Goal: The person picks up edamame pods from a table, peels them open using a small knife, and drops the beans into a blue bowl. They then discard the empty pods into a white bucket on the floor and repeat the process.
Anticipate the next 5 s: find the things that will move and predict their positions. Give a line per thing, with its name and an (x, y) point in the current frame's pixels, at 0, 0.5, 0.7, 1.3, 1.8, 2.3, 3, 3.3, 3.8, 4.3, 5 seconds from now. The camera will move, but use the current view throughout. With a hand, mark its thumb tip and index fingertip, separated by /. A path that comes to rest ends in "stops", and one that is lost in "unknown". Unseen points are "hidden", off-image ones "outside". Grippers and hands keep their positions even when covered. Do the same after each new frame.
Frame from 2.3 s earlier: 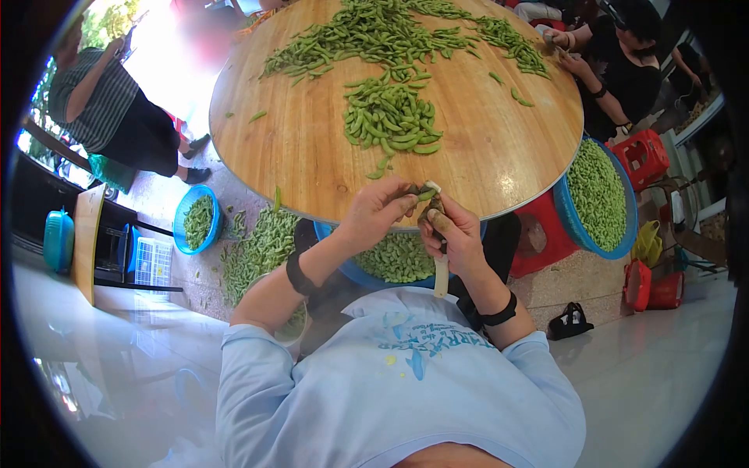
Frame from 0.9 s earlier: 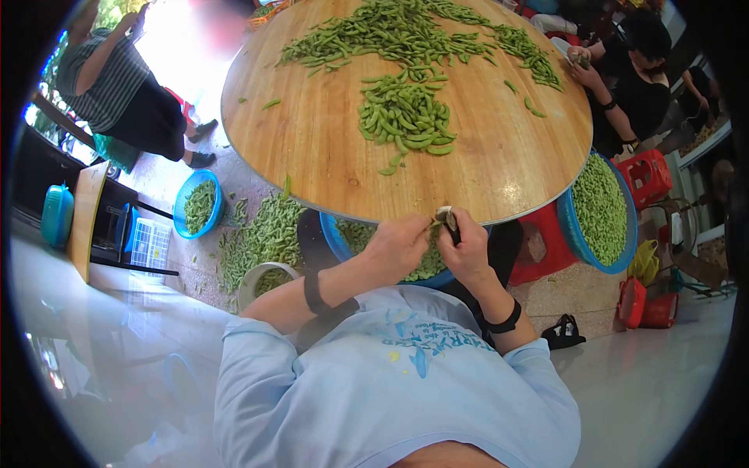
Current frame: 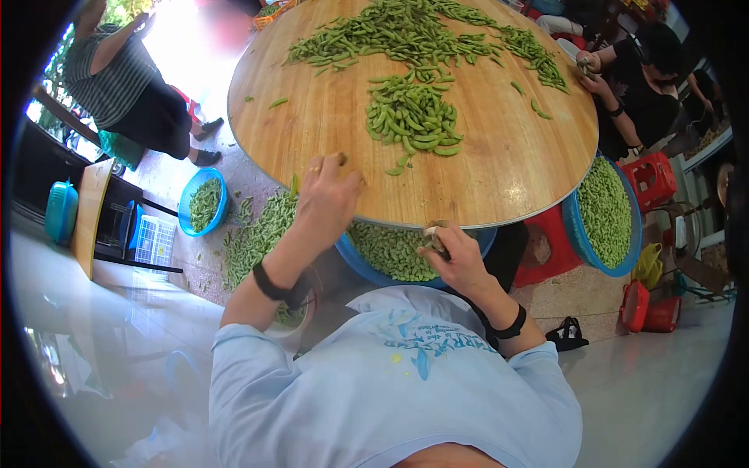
small knife with cream handle: (442, 248) (451, 259) (451, 262) (453, 261) (457, 269) (450, 271) (451, 237) (451, 235) (462, 236) (460, 245) (457, 258)
green edamame pod: (396, 171) (425, 193) (433, 208) (435, 217) (436, 215) (431, 213) hidden hidden hidden hidden hidden
green edamame pod: (404, 160) (404, 160) (404, 160) (404, 160) (404, 160) (404, 160) (404, 160) (413, 160) (428, 159) (444, 159) (448, 193)
left hand: (353, 185)/(356, 176) (417, 199)/(417, 195) (424, 212)/(426, 210) (420, 213)/(421, 209) (427, 214)/(428, 208) (423, 214)/(419, 215) (350, 197)/(354, 184) (396, 167)/(404, 163) (388, 156)/(394, 152) (433, 169)/(436, 154) (439, 203)/(441, 195)
right hand: (430, 247)/(431, 234) (443, 217)/(431, 205) (443, 219)/(428, 206) (440, 231)/(425, 213) (450, 224)/(435, 215) (442, 223)/(428, 209) (435, 237)/(438, 227) (432, 236)/(438, 227) (443, 227)/(441, 217) (463, 201)/(452, 183) (455, 213)/(441, 196)

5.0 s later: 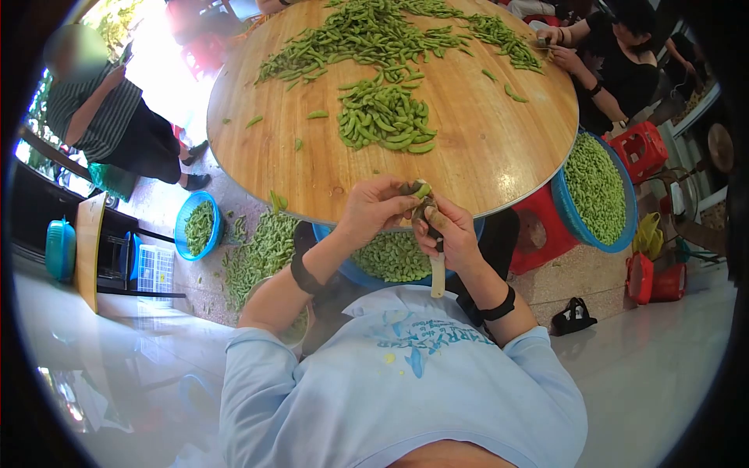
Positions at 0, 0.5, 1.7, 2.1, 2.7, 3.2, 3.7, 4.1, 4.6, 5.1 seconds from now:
small knife with cream handle: (438, 255) (446, 263) (434, 218) (418, 242) (420, 246) (442, 238) (441, 247) (434, 254) (433, 257) (439, 267)
green edamame pod: (421, 191) (425, 200) (416, 218) (400, 236) hidden hidden hidden hidden hidden hidden
green edamame pod: (317, 115) (317, 115) (317, 115) (317, 115) (317, 115) (297, 120) hidden hidden hidden hidden
left hand: (413, 202)/(415, 193) (411, 202)/(413, 199) (413, 229)/(409, 221) (397, 243)/(401, 230) (305, 169)/(306, 162) (305, 127)/(307, 124) (359, 125)/(356, 119) (402, 202)/(404, 198) (402, 205)/(404, 198) (405, 215)/(401, 201)
right hand: (430, 210)/(414, 195) (440, 208)/(423, 202) (426, 220)/(424, 203) (417, 243)/(411, 230) (405, 247)/(407, 238) (426, 238)/(430, 234) (429, 221)/(420, 202) (426, 205)/(410, 188) (422, 212)/(407, 196) (429, 211)/(416, 205)

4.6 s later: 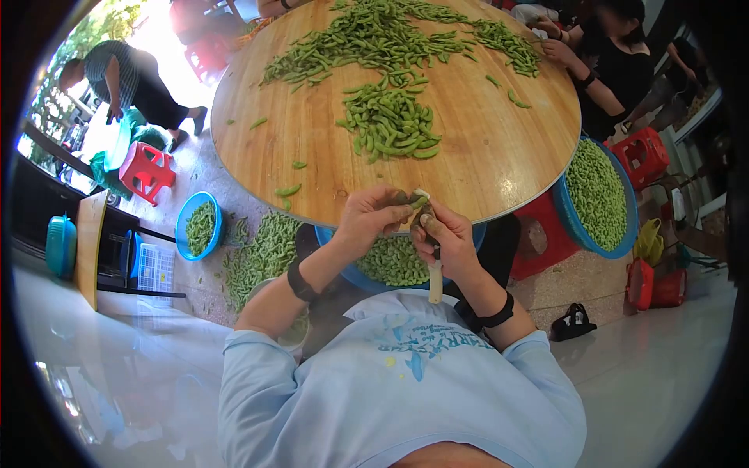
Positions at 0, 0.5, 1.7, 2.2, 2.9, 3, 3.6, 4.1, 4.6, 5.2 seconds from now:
small knife with cream handle: (435, 262) (442, 272) (441, 225) (440, 235) (434, 269) (434, 270) (453, 238) (444, 238) (433, 260) (439, 271)
green edamame pod: (419, 204) (417, 210) (416, 226) (422, 227) (410, 224) (411, 223) hidden hidden hidden hidden
green edamame pod: hidden hidden hidden hidden hidden hidden hidden (374, 146) (412, 197) (414, 211)
left hand: (406, 209)/(408, 203) (408, 220)/(405, 206) (396, 228)/(405, 217) (413, 234)/(417, 226) (405, 228)/(405, 231) (404, 227)/(405, 231) (309, 190)/(309, 174) (377, 150)/(375, 142) (400, 206)/(402, 208) (398, 212)/(406, 211)
right hand: (426, 216)/(411, 201) (433, 216)/(419, 209) (426, 229)/(427, 210) (426, 236)/(423, 218) (421, 240)/(409, 215) (421, 241)/(408, 215) (442, 201)/(434, 185) (437, 196)/(425, 187) (424, 216)/(408, 195) (428, 224)/(410, 211)

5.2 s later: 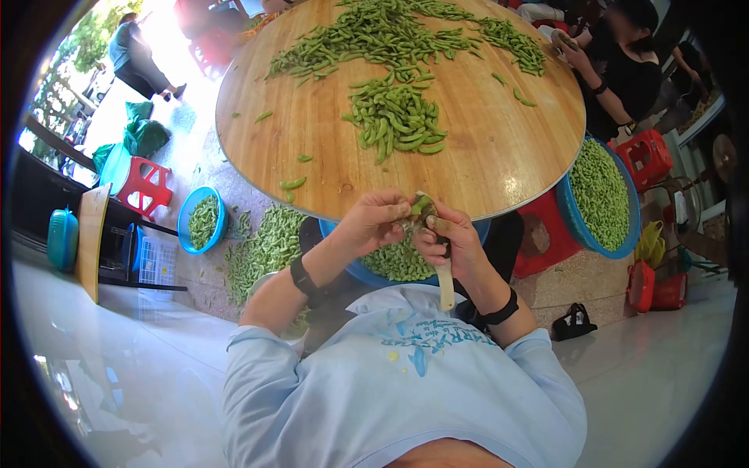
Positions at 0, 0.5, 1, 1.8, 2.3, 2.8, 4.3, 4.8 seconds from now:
small knife with cream handle: (444, 266) (437, 266) (436, 224) (432, 227) (450, 243) (442, 251) (432, 258) (429, 230)
green edamame pod: hidden hidden hidden hidden hidden (424, 187) (415, 201) (418, 218)
left hand: (404, 206)/(412, 205) (411, 212)/(411, 205) (412, 230)/(414, 225) (372, 150)/(369, 148) (314, 75)/(308, 73) (414, 199)/(418, 190) (406, 214)/(407, 211) (408, 230)/(407, 229)
right hand: (433, 218)/(416, 205) (430, 216)/(417, 207) (428, 221)/(427, 201) (418, 235)/(419, 225) (443, 208)/(432, 190) (434, 207)/(417, 187) (420, 219)/(411, 210) (421, 226)/(423, 204)

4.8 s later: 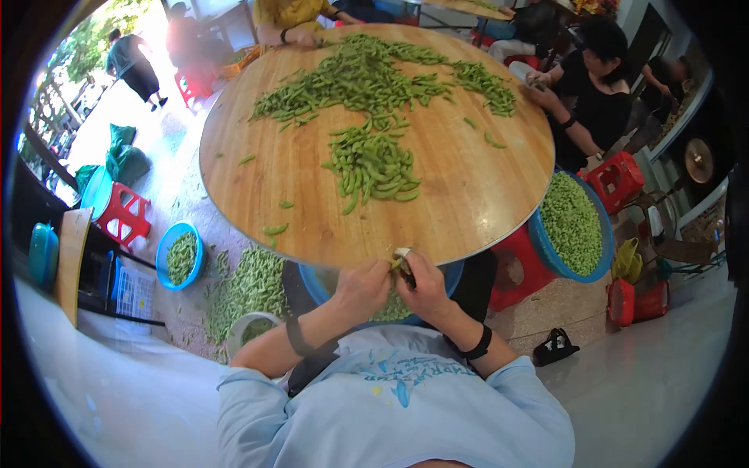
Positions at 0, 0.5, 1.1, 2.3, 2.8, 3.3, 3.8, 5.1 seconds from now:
small knife with cream handle: (406, 274) (403, 288) (421, 292) (429, 311) (427, 318) (415, 313) (419, 309) (430, 287)
green edamame pod: (351, 204) (351, 204) (381, 222) (401, 265) (397, 269) (396, 249) (388, 258) hidden
left hand: (387, 274)/(386, 273) (297, 297)/(306, 284) (371, 230)/(370, 226) (387, 263)/(392, 263) (384, 280)/(377, 275) (387, 251)/(384, 257) (389, 258)/(393, 264) (293, 219)/(293, 211)
right hand: (399, 270)/(400, 251) (399, 291)/(395, 278) (412, 255)/(399, 244) (415, 273)/(401, 267) (407, 274)/(393, 268) (404, 262)/(397, 261) (405, 267)/(397, 270) (422, 249)/(412, 237)

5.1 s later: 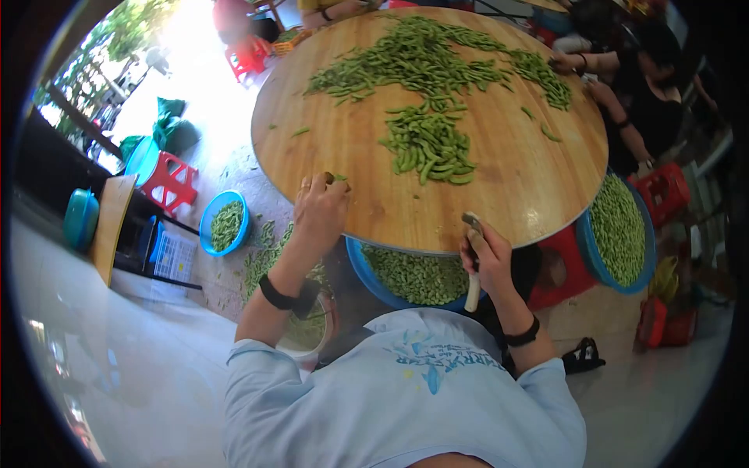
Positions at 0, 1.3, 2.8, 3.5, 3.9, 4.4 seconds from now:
small knife with cream handle: (475, 274) (449, 287) (455, 284) (468, 259) (468, 260) (477, 268)
green edamame pod: hidden (405, 183) (405, 183) (403, 181) (409, 185) (473, 199)
left hand: (346, 191)/(346, 183) (425, 232)/(429, 221) (428, 244)/(424, 226) (404, 184)/(399, 182) (403, 191)/(406, 180) (398, 184)/(401, 179)
right hand: (472, 234)/(463, 220) (443, 248)/(434, 225) (442, 258)/(434, 232) (461, 222)/(453, 211) (462, 221)/(452, 211) (480, 230)/(471, 217)

